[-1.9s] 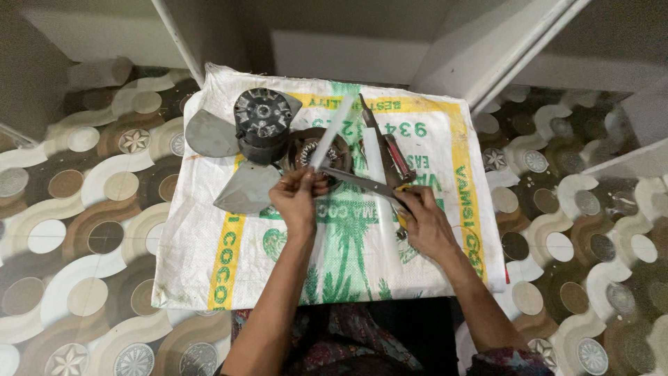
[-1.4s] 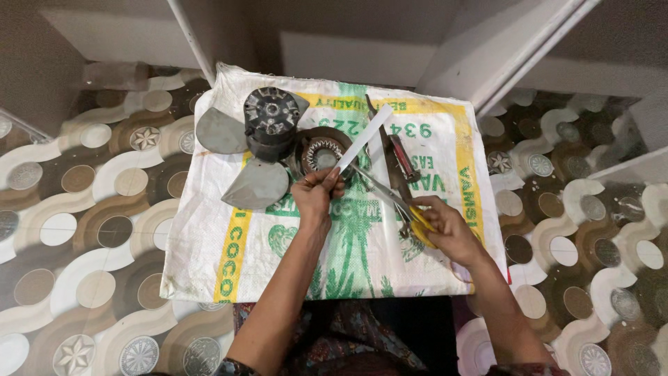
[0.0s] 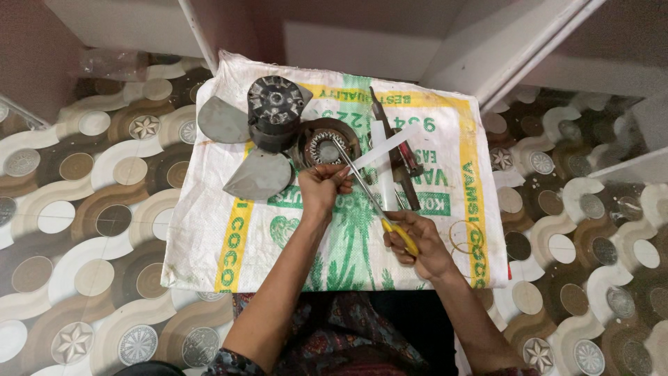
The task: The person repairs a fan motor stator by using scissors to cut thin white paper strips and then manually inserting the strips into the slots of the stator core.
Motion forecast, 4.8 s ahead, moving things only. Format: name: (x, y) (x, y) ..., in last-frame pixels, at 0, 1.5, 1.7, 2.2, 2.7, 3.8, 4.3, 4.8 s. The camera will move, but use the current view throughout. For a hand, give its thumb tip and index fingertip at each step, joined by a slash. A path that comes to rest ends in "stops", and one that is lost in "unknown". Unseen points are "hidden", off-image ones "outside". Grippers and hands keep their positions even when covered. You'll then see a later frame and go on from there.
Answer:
yellow-handled scissors: (380, 212) (377, 212) (386, 207) (374, 194) (374, 203) stops
long white paper strip: (382, 148) (370, 148) (375, 141) (375, 141) (366, 140) (374, 145) stops
small white paper piece: hidden hidden (348, 167) (347, 165) (351, 184) hidden hidden hidden
left hand: (345, 169)/(348, 166) (344, 165)/(347, 166) (344, 164)/(345, 162) (342, 168)/(343, 159) (349, 187)/(349, 181) (348, 175)/(346, 175) (345, 173)/(337, 168) (350, 178)/(347, 170)
right hand: (394, 232)/(387, 216) (392, 237)/(385, 213) (389, 232)/(389, 207) (368, 193)/(381, 191) (364, 137)/(372, 138) (388, 127)/(390, 132) (359, 161)/(364, 155) (358, 165)/(362, 161)

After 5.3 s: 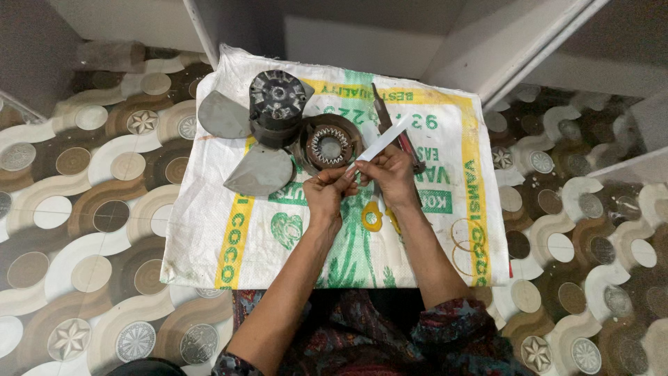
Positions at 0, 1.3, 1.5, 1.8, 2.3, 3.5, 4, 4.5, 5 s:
yellow-handled scissors: (377, 205) (378, 188) (379, 187) (390, 194) (387, 217) (378, 210) stops
long white paper strip: (383, 141) (370, 144) (368, 144) (365, 141) (352, 129) (377, 143) (379, 143) (377, 146) (371, 145)
left hand: (349, 173)/(350, 169) (338, 164)/(339, 167) (338, 164)/(339, 166) (335, 160)/(336, 162) (325, 151)/(327, 154) (343, 157)/(344, 159) stops
right hand: (360, 163)/(364, 156) (370, 211)/(382, 193) (378, 219)/(387, 191) (391, 220)/(407, 193) (403, 237)/(395, 222) (394, 224)/(382, 212) (390, 229)/(381, 214) (392, 232)/(382, 213) (386, 234)/(381, 214)

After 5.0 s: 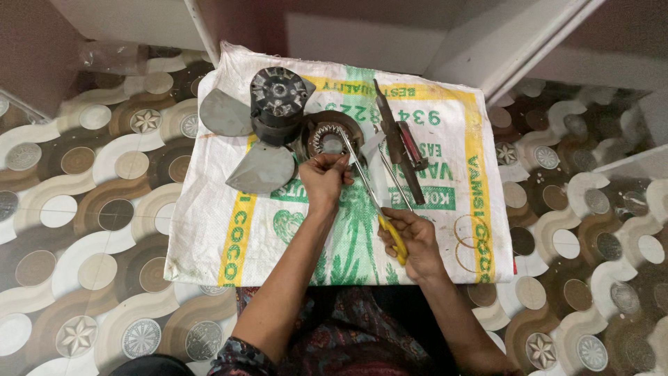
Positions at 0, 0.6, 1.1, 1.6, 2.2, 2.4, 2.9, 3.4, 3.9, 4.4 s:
yellow-handled scissors: (378, 208) (392, 180) (377, 203) stops
long white paper strip: (374, 144) (374, 144) (374, 141) (374, 138) (382, 131) (380, 140) (385, 147) stops
right hand: (388, 231)/(383, 211) (384, 207)/(402, 189) (375, 156)/(362, 119) (371, 150)/(376, 127) (368, 138)/(381, 128) (366, 144)/(372, 136) (370, 155)/(372, 148) (366, 158)/(368, 154) stops

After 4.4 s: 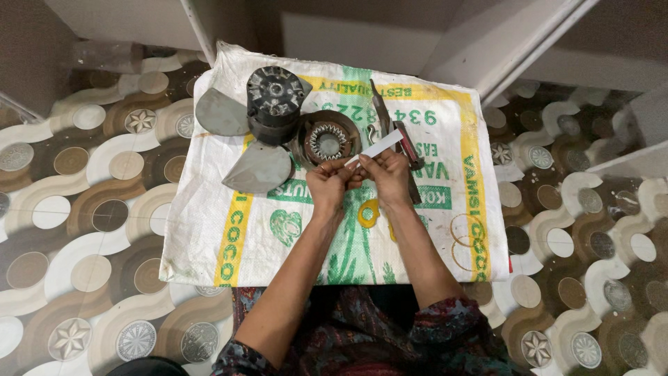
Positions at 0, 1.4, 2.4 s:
yellow-handled scissors: (374, 207) (374, 207) (376, 192)
right hand: (363, 156)/(361, 157) (365, 154)/(364, 155) (372, 210)/(391, 193)

